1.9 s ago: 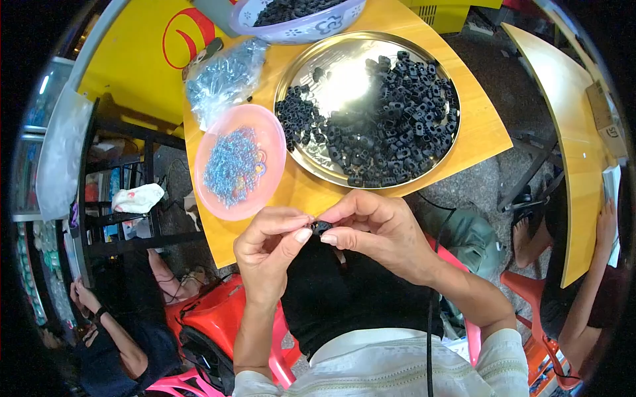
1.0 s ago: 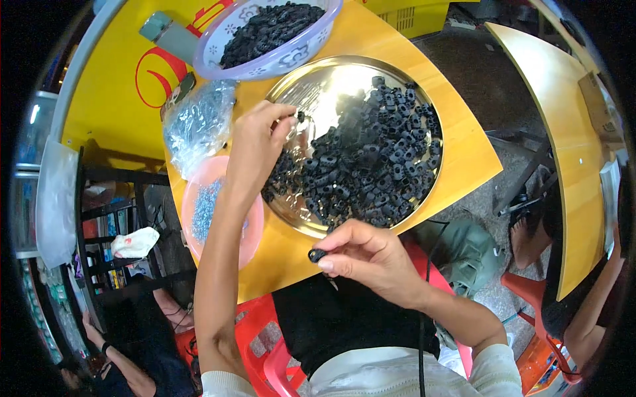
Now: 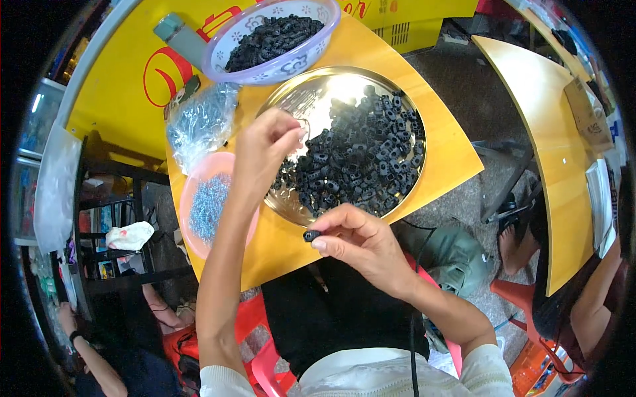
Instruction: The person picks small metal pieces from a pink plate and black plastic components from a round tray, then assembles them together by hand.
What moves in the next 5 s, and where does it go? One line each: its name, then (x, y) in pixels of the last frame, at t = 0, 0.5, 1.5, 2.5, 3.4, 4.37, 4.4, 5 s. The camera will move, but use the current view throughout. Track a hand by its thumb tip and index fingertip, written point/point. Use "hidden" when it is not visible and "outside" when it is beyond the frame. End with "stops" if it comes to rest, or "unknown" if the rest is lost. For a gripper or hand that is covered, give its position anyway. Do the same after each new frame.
black plastic housing: (312, 236) (297, 264) (293, 280) (289, 302) hidden hidden hidden hidden
small black plastic plunger: (285, 179) (277, 268) (286, 280) (283, 302) hidden hidden hidden hidden
black plastic housing: hidden hidden hidden hidden hidden (309, 140) (309, 142) (292, 267)
left hand: (301, 131)/(296, 130) (268, 273)/(269, 261) (283, 285)/(283, 280) (279, 303)/(297, 281) (302, 258)/(312, 247) (304, 253)/(313, 242) (304, 253)/(313, 242) (279, 289)/(271, 268)
right hand: (321, 242)/(315, 233) (307, 270)/(300, 258) (300, 287)/(299, 276) (295, 314)/(292, 301) (302, 65)/(302, 57) (318, 145)/(317, 135) (318, 149)/(318, 137) (302, 273)/(291, 257)

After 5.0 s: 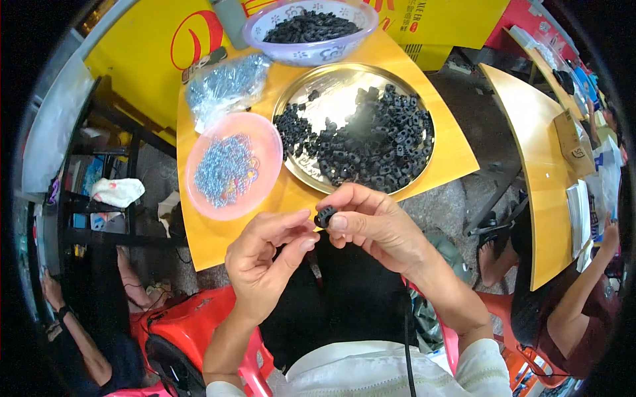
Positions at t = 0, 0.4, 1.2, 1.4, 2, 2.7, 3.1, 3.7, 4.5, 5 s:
black plastic housing: (325, 215) (310, 241) (319, 222) (320, 219) (315, 237) (311, 239) (314, 239) (321, 232) (324, 224) (323, 231)
small metal spring: hidden hidden hidden hidden (277, 211) (300, 237) (307, 239) hidden hidden hidden
left hand: (306, 239)/(303, 214) (302, 252)/(299, 239) (255, 148)/(256, 139) (252, 145)/(252, 139) (264, 209)/(270, 199) (292, 239)/(288, 231) (303, 246)/(300, 234) (309, 243)/(309, 225) (299, 160)/(297, 151) (287, 239)/(281, 225)
right hand: (336, 220)/(324, 207) (320, 241)/(311, 238) (327, 225)/(322, 221) (328, 224)/(323, 218) (321, 242)/(319, 232) (322, 240)/(315, 235) (323, 241)/(318, 236) (329, 230)/(323, 227) (336, 231)/(327, 220) (331, 233)/(325, 225)

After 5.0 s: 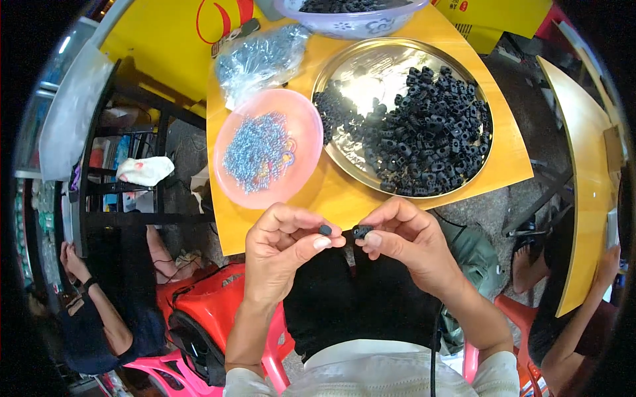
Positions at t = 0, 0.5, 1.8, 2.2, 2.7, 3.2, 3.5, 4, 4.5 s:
black plastic housing: (362, 232) (352, 242) (346, 238) (348, 236) (346, 257) (346, 255) (349, 234) hidden hidden
small black plastic plunger: (325, 230) (324, 236) (334, 238) (340, 236) (334, 259) (339, 255) (338, 235) hidden hidden
left hand: (321, 239)/(316, 222) (322, 238)/(317, 226) (328, 244)/(325, 236) (337, 243)/(335, 236) (323, 256)/(336, 237) (330, 251)/(346, 243) (328, 234)/(348, 218) unknown
right hand: (371, 237)/(365, 225) (359, 249)/(357, 238) (355, 245)/(353, 237) (357, 243)/(358, 235) (357, 264)/(351, 252) (354, 260)/(353, 251) (361, 240)/(355, 229) outside (372, 79)/(361, 67)

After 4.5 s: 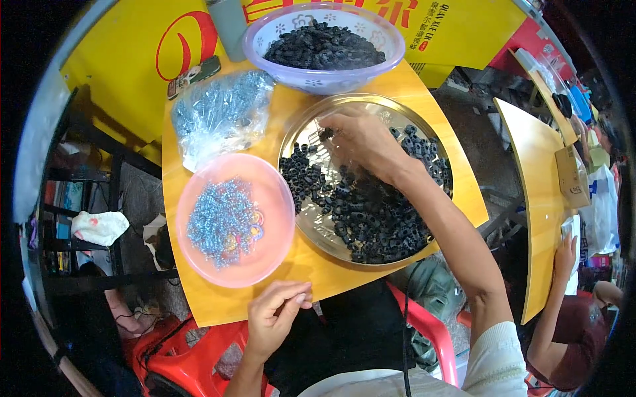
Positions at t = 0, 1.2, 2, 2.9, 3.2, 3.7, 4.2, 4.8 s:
black plastic housing: hidden (345, 191) hidden (347, 317) (348, 314) (350, 306) (325, 311) (332, 316)
small metal spring: hidden hidden hidden hidden hidden (233, 246) (271, 292) (317, 317)
left hand: (302, 296)/(308, 285) (294, 293)/(301, 285) (305, 318)/(311, 304) (251, 253)/(250, 238) (253, 246)/(253, 235) (229, 252)/(224, 238) (262, 294)/(260, 284) (310, 321)/(308, 314)
right hand: (339, 141)/(328, 128) (351, 197)/(353, 187) (352, 354)/(359, 342) (354, 322)/(349, 309) (355, 319)/(350, 307) (354, 311)/(353, 295) (335, 319)/(329, 304) (346, 320)/(334, 308)

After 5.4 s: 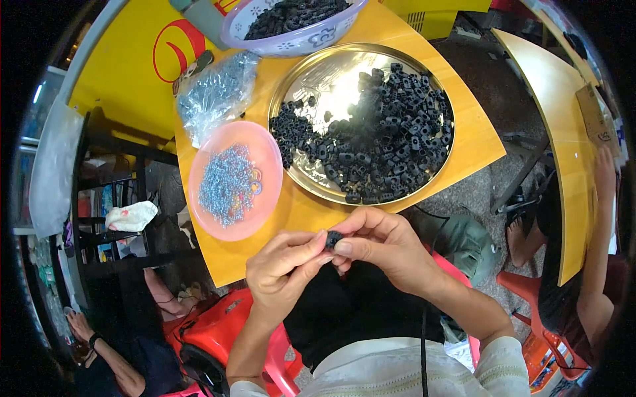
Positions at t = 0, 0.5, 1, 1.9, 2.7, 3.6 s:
black plastic housing: (334, 239) (344, 214) (340, 218) (322, 265) (320, 265) (318, 268)
small black plastic plunger: hidden hidden (325, 115) (279, 273) (305, 265) (312, 267)
left hand: (325, 257)/(324, 235) (323, 115)/(326, 108) (326, 119)/(324, 111) (274, 279)/(274, 261) (300, 270)/(295, 257) (305, 272)/(307, 264)
right hand: (344, 244)/(336, 236) (356, 220)/(347, 210) (351, 226)/(343, 215) (332, 273)/(324, 257) (333, 271)/(326, 258) (332, 272)/(331, 262)

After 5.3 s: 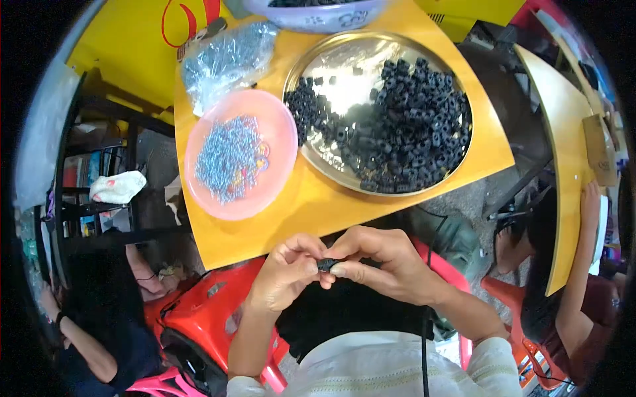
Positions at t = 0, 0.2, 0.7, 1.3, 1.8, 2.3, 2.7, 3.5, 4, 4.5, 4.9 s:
black plastic housing: hidden hidden hidden (397, 64) (390, 63) (328, 218) (308, 249) (324, 219) (324, 223) (313, 223) (311, 233)
small metal spring: hidden hidden hidden hidden hidden hidden hidden hidden hidden (269, 202) (295, 232)
left hand: (312, 263)/(318, 252) (293, 240)/(312, 230) (310, 243)/(318, 237) (319, 246)/(328, 241) (315, 247)/(325, 241) (291, 256)/(300, 245) (296, 257)/(290, 243) (246, 176)/(251, 162) (245, 153)/(246, 144) (262, 203)/(265, 190) (290, 238)/(283, 225)
right hand: (341, 267)/(334, 256) (361, 143)/(365, 134) (387, 23)/(389, 22) (405, 67)/(402, 62) (402, 70)/(402, 64) (343, 223)/(334, 209) (314, 262)/(315, 245) (329, 230)/(322, 206) (330, 235)/(330, 218) (326, 232)/(317, 219) (325, 241)/(317, 228)

